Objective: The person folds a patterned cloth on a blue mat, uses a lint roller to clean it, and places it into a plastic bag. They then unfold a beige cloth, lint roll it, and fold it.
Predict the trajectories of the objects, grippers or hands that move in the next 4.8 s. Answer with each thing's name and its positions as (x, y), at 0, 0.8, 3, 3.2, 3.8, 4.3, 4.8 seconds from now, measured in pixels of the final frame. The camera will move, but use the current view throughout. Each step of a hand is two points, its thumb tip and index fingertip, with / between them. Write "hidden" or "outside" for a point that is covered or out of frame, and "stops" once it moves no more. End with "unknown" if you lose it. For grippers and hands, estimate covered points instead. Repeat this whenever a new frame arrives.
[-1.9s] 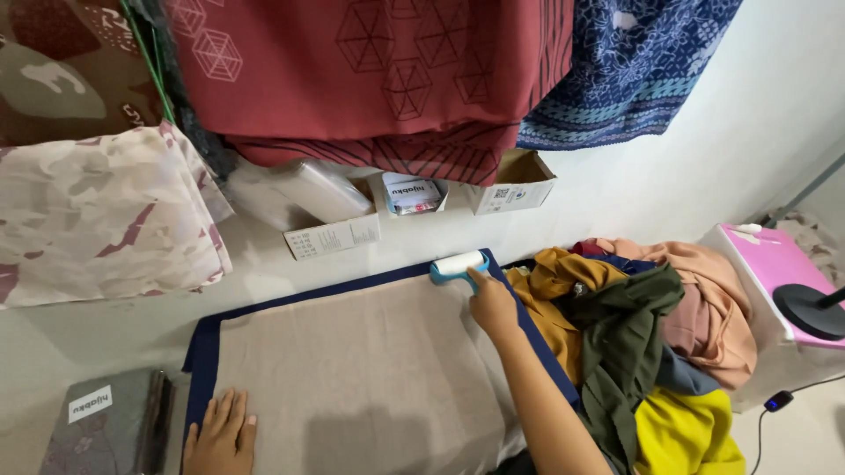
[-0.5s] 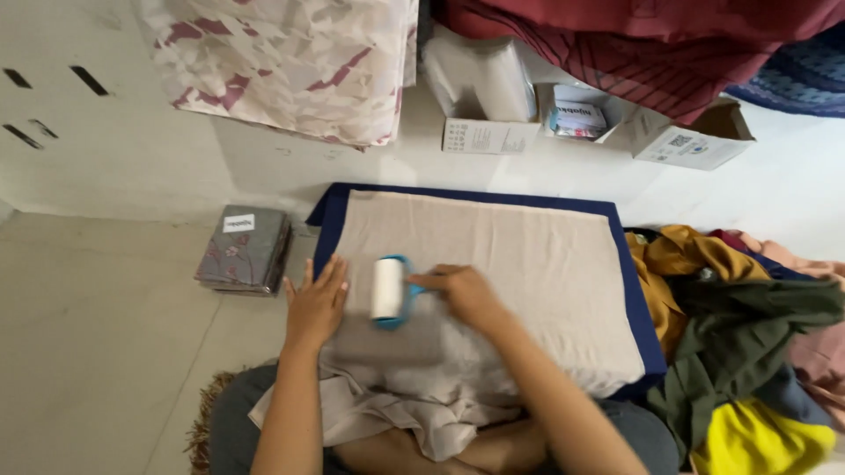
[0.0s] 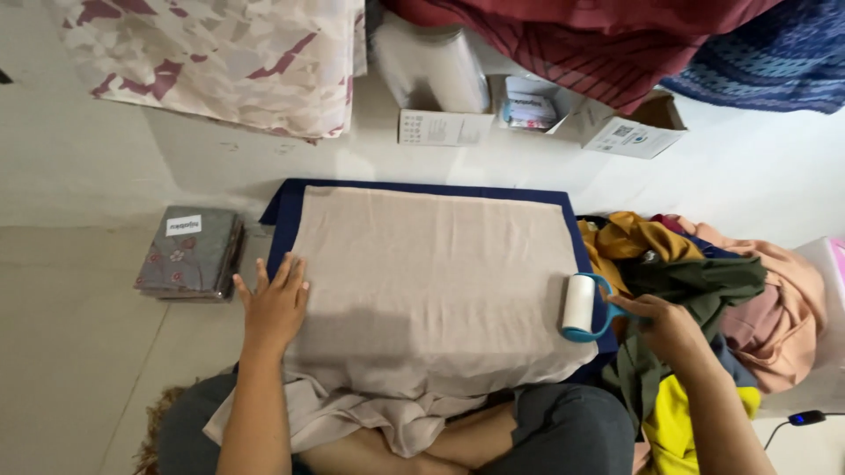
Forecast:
blue lint roller: (585, 307) (487, 251) (683, 119) (677, 133) stops
beige cloth: (425, 297) (425, 297) (425, 297) (425, 297) (443, 332) (447, 317) (444, 329)
left hand: (308, 288)/(300, 261) (335, 286)/(321, 254) unknown
right hand: (651, 337)/(607, 296) (495, 272)/(506, 256) (734, 105)/(705, 113) (714, 222)/(687, 211) (602, 355)/(596, 357) (584, 362)/(585, 351) (598, 373)/(597, 370)

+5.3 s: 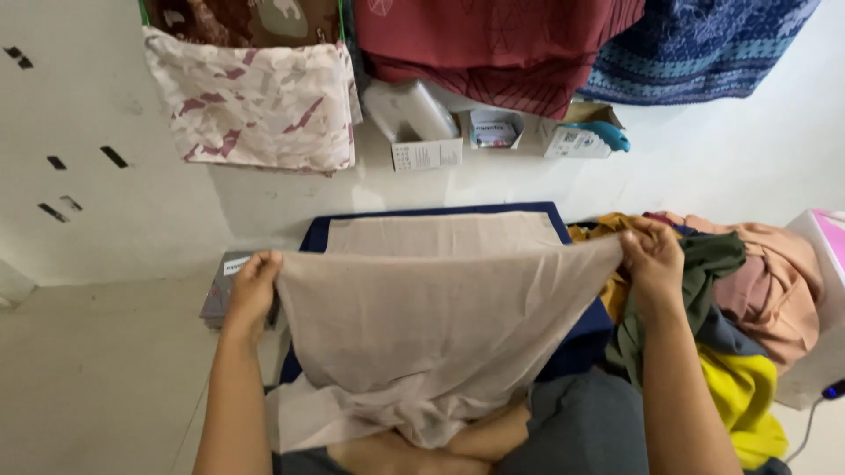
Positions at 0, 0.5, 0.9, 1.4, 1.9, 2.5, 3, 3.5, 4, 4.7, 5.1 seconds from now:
beige cloth: (429, 330) (432, 283) (432, 286) (430, 293) (418, 302) (417, 312) (437, 312) stops
left hand: (275, 257)/(280, 261) (290, 201)/(291, 204) (319, 217)/(318, 220) (324, 227)/(317, 232) (281, 285)/(271, 300) (307, 335)/(295, 341) (300, 338)/(298, 334) (286, 311)/(287, 310) (292, 327)/(291, 327) (296, 332)/(294, 328) (300, 346)/(294, 335)
right hand: (627, 233)/(638, 221) (580, 181)/(591, 176) (544, 206)/(548, 206) (534, 216)/(541, 218) (581, 305)/(578, 319) (535, 336)/(531, 340) (600, 336)/(596, 337) (592, 304)/(585, 308) (579, 329)/(574, 339) (606, 322)/(598, 325) (596, 341)/(592, 349)

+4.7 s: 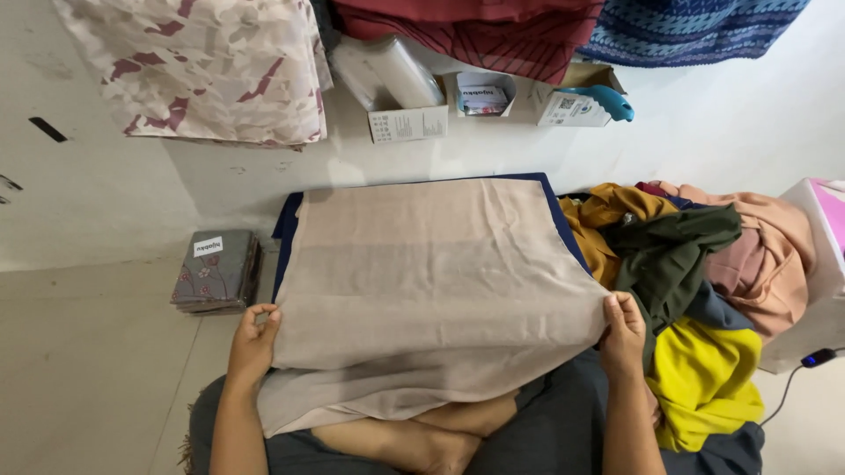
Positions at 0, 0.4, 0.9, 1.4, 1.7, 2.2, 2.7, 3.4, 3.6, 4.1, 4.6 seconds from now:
blue lint roller: (605, 99) (605, 99) (605, 99) (605, 99) (605, 99) (605, 90) (428, 248) (306, 273) (395, 323) (315, 200) (410, 299)
beige cloth: (429, 297) (427, 290) (418, 295) (410, 278) (422, 271) (414, 270) stops
left hand: (278, 317)/(277, 313) (284, 333)/(277, 320) (357, 285)/(351, 259) (346, 290)/(335, 263) (334, 288)/(321, 261) (290, 273)/(278, 257) (244, 275)/(244, 267) (229, 268)/(234, 261) (294, 276)/(278, 255) (308, 286)/(285, 265) (310, 286)/(286, 263)
right hand: (611, 299)/(602, 302) (597, 316)/(592, 324) (416, 304)/(417, 273) (507, 263)/(515, 236) (526, 242)/(535, 221) (610, 99)/(630, 85) (478, 279)/(478, 248) (338, 295)/(328, 270) (429, 348)/(427, 322) (331, 221)/(333, 199) (441, 335)/(441, 309)

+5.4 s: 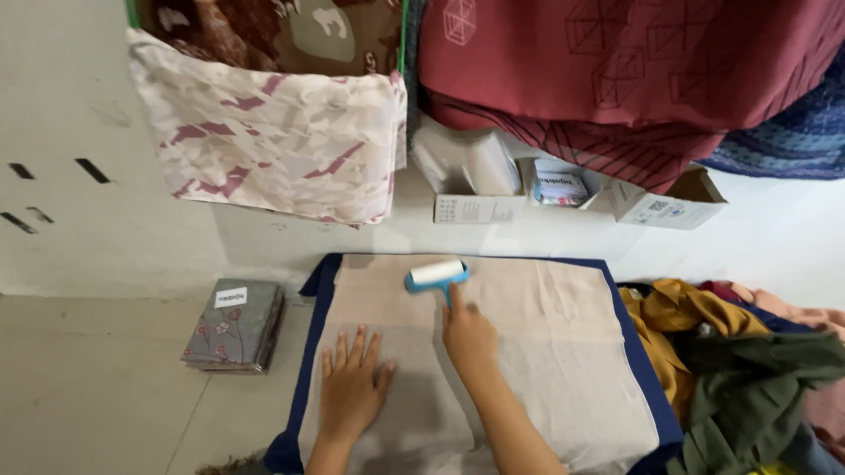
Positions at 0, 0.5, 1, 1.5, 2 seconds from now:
blue lint roller: (438, 277) (536, 422) (494, 262) (572, 460) (559, 323)
right hand: (447, 311)/(455, 285) outside/(574, 452) (504, 290)/(515, 270) outside (573, 361)/(591, 339)

